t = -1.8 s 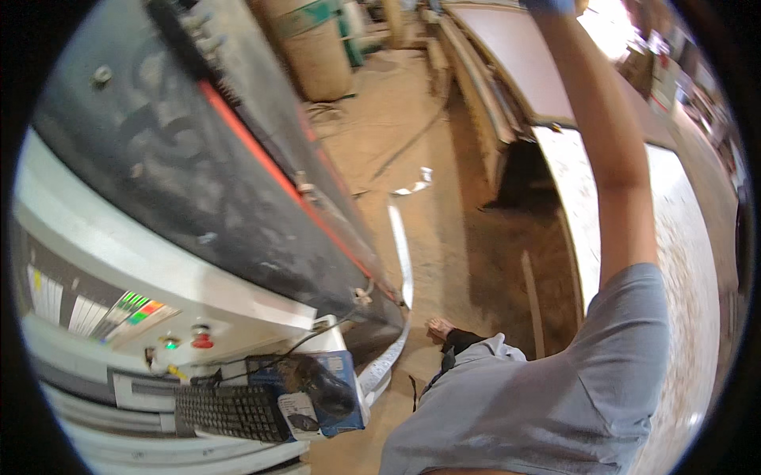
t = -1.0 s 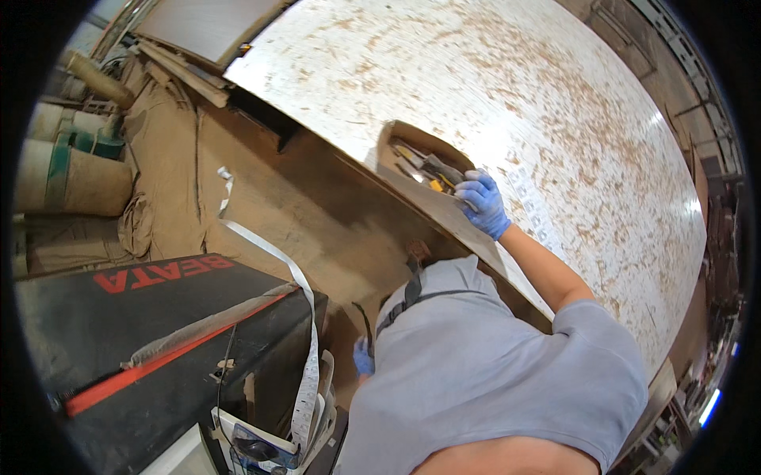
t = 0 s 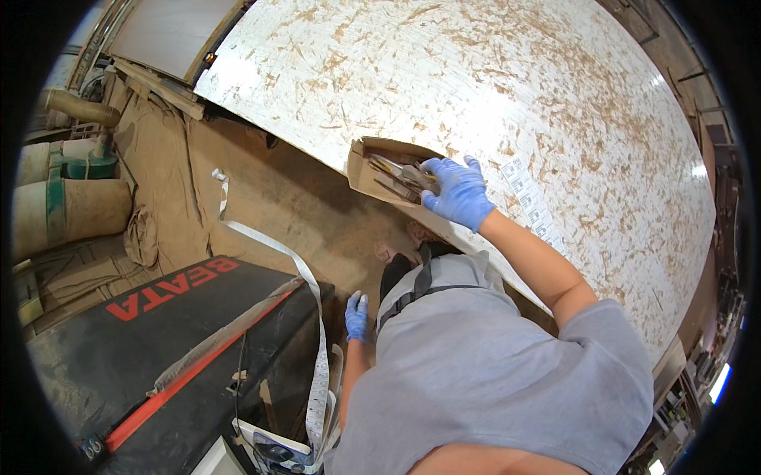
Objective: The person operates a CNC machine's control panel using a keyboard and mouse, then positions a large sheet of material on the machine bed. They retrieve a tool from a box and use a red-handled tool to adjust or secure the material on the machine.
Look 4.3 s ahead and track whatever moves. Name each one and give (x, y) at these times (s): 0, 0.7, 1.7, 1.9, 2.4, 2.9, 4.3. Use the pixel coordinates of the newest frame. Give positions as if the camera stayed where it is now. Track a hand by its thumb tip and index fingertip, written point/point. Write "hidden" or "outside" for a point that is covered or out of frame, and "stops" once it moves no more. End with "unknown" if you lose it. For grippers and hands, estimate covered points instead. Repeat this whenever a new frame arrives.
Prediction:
dark-handled scraper tool: (417, 178) (467, 203) (453, 192) (460, 186) (467, 179) (476, 193) (461, 186)
small clear plastic bit case: hidden hidden (383, 172) (383, 172) (396, 174) (388, 161) (359, 251)
left hand: (364, 297)/(360, 291) (365, 178)/(349, 163) (370, 194)/(350, 177) (371, 194)/(351, 177) (382, 187)/(390, 170) (392, 165)/(380, 160) (358, 241)/(359, 236)
right hand: (428, 192)/(427, 167) (471, 212)/(466, 197) (461, 201)/(456, 188) (466, 195)/(460, 181) (474, 190)/(469, 177) (486, 202)/(481, 193) (472, 184)/(467, 177)

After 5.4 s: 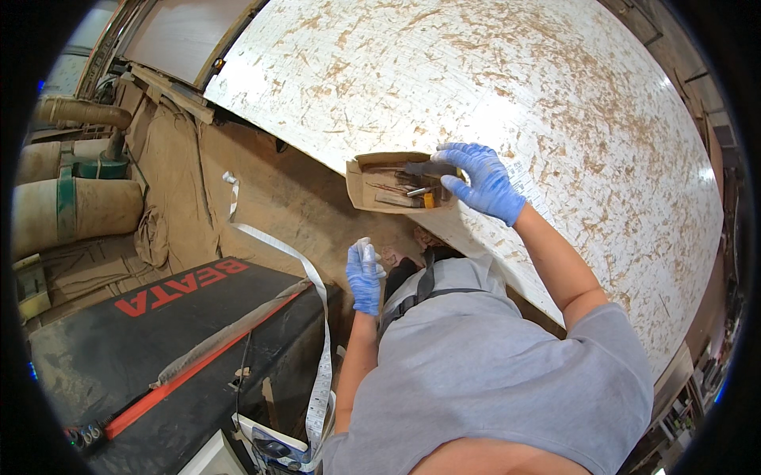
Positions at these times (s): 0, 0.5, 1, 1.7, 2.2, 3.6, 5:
dark-handled scraper tool: (430, 170) (427, 191) (427, 191) hidden hidden hidden hidden
small clear plastic bit case: (367, 253) (400, 256) (411, 295) (522, 413) (526, 441) hidden hidden
left hand: (367, 246)/(368, 240) (406, 257)/(379, 225) (416, 301)/(409, 262) (499, 360)/(511, 349) (520, 395)/(526, 391) (491, 403)/(484, 396) (428, 364)/(423, 363)
right hand: (448, 177)/(442, 158) (417, 249)/(413, 226) (404, 307)/(408, 290) (519, 415)/(529, 411) (527, 443)/(530, 441) (583, 389)/(587, 380) (431, 175)/(433, 166)

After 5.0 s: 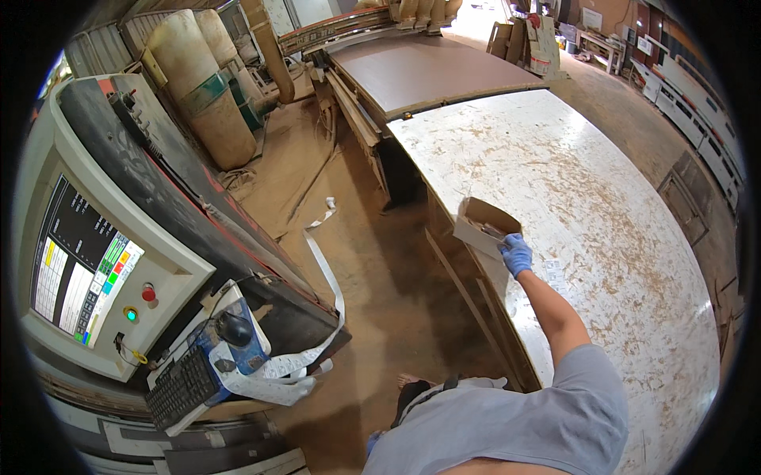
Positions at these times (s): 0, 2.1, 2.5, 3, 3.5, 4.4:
left hand: (389, 427)/(383, 426) (417, 385)/(415, 393) (470, 424)/(469, 425) (476, 434)/(476, 432) outside outside
right hand: (501, 247)/(505, 243) (151, 156)/(143, 152) outside (346, 439)/(348, 437) outside unknown

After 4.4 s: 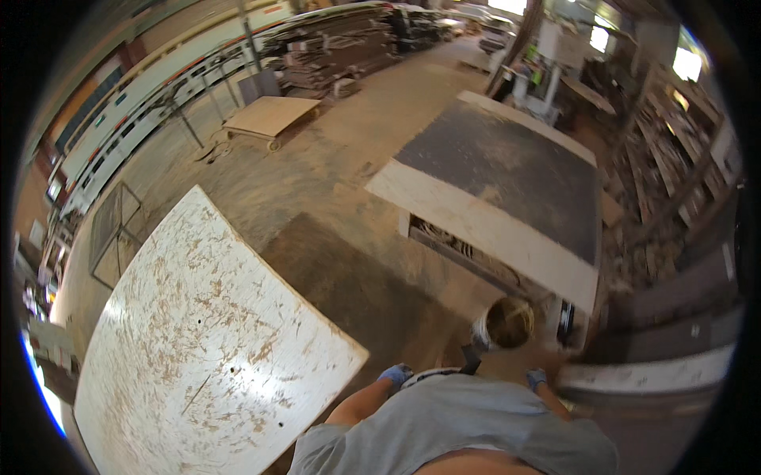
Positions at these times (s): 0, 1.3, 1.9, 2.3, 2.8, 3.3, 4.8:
left hand: (412, 373)/(410, 367) (293, 218)/(292, 223) (238, 184)/(239, 188) (205, 214)/(207, 221) (200, 245)/(204, 249) (138, 293)/(141, 299) (78, 386)/(79, 395)
right hand: (522, 370)/(519, 373) (340, 172)/(340, 173) (273, 158)/(276, 158) (235, 159)/(238, 159) (159, 215)/(159, 217) (156, 232)/(158, 233) (89, 328)/(91, 328)

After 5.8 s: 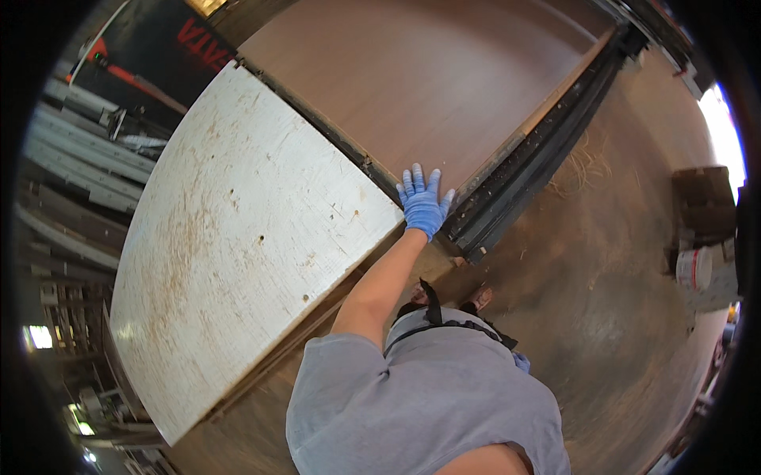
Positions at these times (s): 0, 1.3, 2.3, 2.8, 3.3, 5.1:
left hand: (450, 195)/(432, 171) (357, 162)/(350, 144) (389, 196)/(384, 172) (386, 180)/(372, 159) (323, 113)/(306, 108) (401, 173)/(370, 162)
right hand: (511, 354)/(511, 352) (507, 286)/(507, 286) (501, 288)/(500, 287) (497, 291)/(496, 289) (491, 303)/(491, 301) (532, 345)/(530, 343)

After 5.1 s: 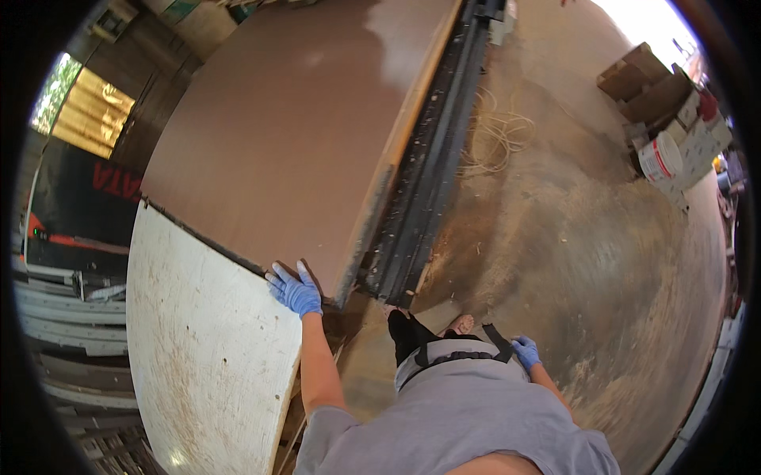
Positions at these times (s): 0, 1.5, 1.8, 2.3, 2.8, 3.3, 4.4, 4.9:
red-handled air blow gun: hidden outside outside outside (586, 20) (578, 3) outside outside
left hand: (298, 263)/(270, 265) (508, 111)/(496, 97) (549, 106)/(538, 93) (554, 29)/(540, 16) (563, 14)/(562, 14) (572, 19)/(567, 15) (536, 19)/(532, 23) (520, 9)/(517, 12)
right hand: (510, 342)/(509, 339) (598, 242)/(596, 243) (612, 186)/(610, 189) (619, 146)/(618, 148) (626, 120)/(625, 123) (584, 34)/(579, 35) outside outside

